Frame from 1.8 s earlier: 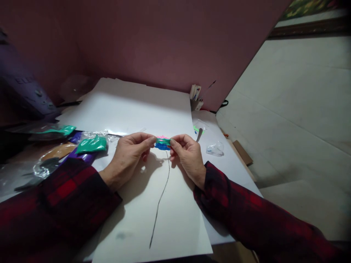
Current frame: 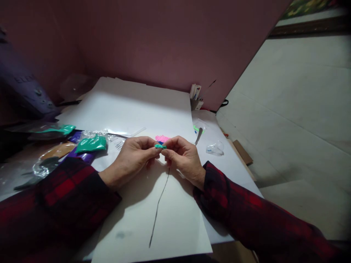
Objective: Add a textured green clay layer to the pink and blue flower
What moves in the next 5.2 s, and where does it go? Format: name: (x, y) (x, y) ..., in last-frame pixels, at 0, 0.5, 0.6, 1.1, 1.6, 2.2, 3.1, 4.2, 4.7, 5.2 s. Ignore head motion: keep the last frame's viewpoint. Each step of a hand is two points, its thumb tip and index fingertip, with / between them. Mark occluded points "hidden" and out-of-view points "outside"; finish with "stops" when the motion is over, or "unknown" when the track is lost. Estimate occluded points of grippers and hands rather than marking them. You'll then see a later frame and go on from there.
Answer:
small green clay piece: (160, 147) (164, 146) (164, 147) (164, 147) (164, 141) (164, 147) (163, 142) (162, 139) (166, 148) (165, 151)
left hand: (166, 148)/(160, 154) (164, 145)/(165, 151) (165, 147)/(165, 150) (167, 148)/(163, 153) (159, 140)/(157, 135) (166, 145)/(163, 150) (161, 141)/(159, 136) (158, 138)/(157, 142) (167, 148)/(168, 148) (167, 150)/(167, 149)
right hand: (162, 150)/(165, 149) (166, 145)/(167, 144) (167, 144)/(167, 143) (165, 147)/(167, 147) (173, 138)/(174, 139) (162, 151)/(165, 147) (171, 139)/(171, 139) (171, 140)/(173, 140) (165, 145)/(170, 146) (165, 145)/(169, 147)

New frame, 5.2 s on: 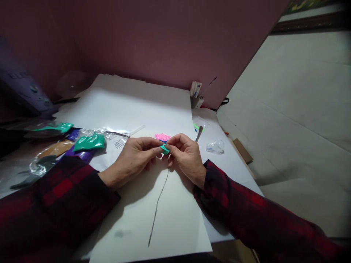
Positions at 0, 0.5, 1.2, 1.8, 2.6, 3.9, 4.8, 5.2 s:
small green clay piece: (165, 149) (162, 147) (164, 147) (162, 144) (164, 139) (162, 143) stops
left hand: (166, 148)/(167, 147) (166, 146)/(163, 150) (167, 147)/(166, 145) (165, 146)/(164, 143) (159, 138)/(158, 144) (161, 141)/(156, 145) (165, 147)/(162, 149) (166, 147)/(166, 149)
right hand: (165, 143)/(168, 145) (164, 145)/(166, 148) (164, 143)/(168, 144) (162, 145)/(166, 146) (171, 137)/(174, 139) (168, 141)/(172, 141) (165, 145)/(167, 142) (165, 143)/(167, 145)

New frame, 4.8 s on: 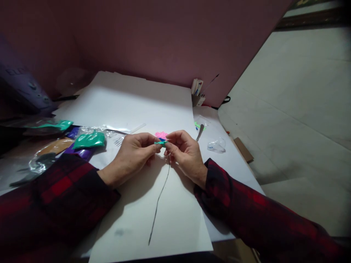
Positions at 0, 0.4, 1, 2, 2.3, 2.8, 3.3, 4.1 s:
left hand: (165, 145)/(163, 147) (167, 146)/(166, 148) (165, 143)/(161, 145) (165, 144)/(163, 145) (165, 145)/(162, 149) (165, 142)/(165, 138) (165, 144)/(162, 147) (164, 142)/(163, 140)
right hand: (165, 143)/(168, 140) (166, 142)/(168, 143) (165, 143)/(166, 141) (162, 147)/(164, 145) (163, 146)/(164, 148) (168, 138)/(169, 139) (163, 145)/(163, 143) (166, 139)/(169, 142)

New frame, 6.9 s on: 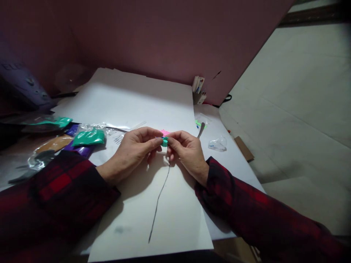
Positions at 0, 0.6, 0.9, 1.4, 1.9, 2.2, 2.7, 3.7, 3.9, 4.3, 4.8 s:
left hand: (165, 138)/(164, 138) (164, 141)/(161, 147) (162, 137)/(159, 145) (165, 140)/(162, 134) (164, 136)/(163, 144) (167, 141)/(164, 145) (166, 144)/(163, 147) (167, 139)/(161, 149) (164, 133)/(161, 146) stops
right hand: (167, 137)/(168, 139) (162, 143)/(164, 144) (165, 141)/(167, 142) (166, 139)/(166, 140) (166, 139)/(167, 140) (164, 141)/(166, 141) (165, 141)/(168, 143) (164, 142)/(166, 142) (166, 141)/(166, 141) (165, 142)/(167, 141) (164, 145)/(167, 143)

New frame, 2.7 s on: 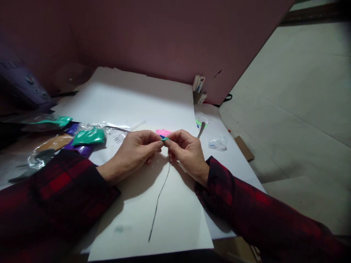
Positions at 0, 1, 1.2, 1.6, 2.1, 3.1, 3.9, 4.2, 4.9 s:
left hand: (167, 143)/(163, 147) (167, 138)/(161, 148) (164, 133)/(161, 145) (169, 140)/(162, 147) (170, 140)/(164, 146) (165, 139)/(164, 141) (166, 137)/(165, 144) (168, 141)/(163, 144) (163, 136)/(161, 136)
right hand: (165, 140)/(168, 142) (164, 142)/(166, 141) (166, 141)/(166, 141) (165, 141)/(167, 140) (164, 145)/(167, 142) (165, 142)/(167, 142) (166, 141)/(169, 141) (166, 142)/(168, 141) (169, 135)/(171, 134)

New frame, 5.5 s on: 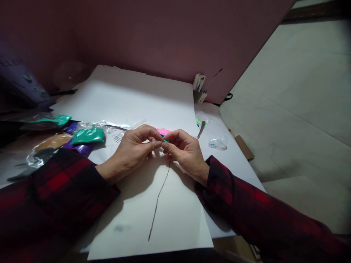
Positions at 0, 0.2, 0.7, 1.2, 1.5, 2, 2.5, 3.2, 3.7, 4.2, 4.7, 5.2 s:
small green clay piece: (165, 142) (163, 138) (163, 140) (163, 133) (165, 136) (165, 140) (163, 141) (163, 137) (163, 141) (164, 139) (165, 132) (167, 146)
left hand: (165, 142)/(162, 142) (165, 138)/(162, 136) (165, 138)/(165, 140) (157, 131)/(155, 135) (163, 135)/(161, 131) (166, 140)/(163, 140) (165, 141)/(164, 145) (167, 139)/(165, 139) (166, 141)/(163, 147) (167, 141)/(166, 145) (160, 132)/(160, 132) (167, 142)/(169, 143)
right hand: (162, 144)/(165, 142) (165, 140)/(166, 141) (165, 140)/(167, 142) (172, 134)/(175, 136) (170, 134)/(169, 136) (163, 143)/(166, 138) (163, 143)/(165, 143) (168, 137)/(169, 137) (163, 143)/(167, 143) (165, 141)/(168, 142) (173, 132)/(176, 133) (166, 138)/(170, 140)

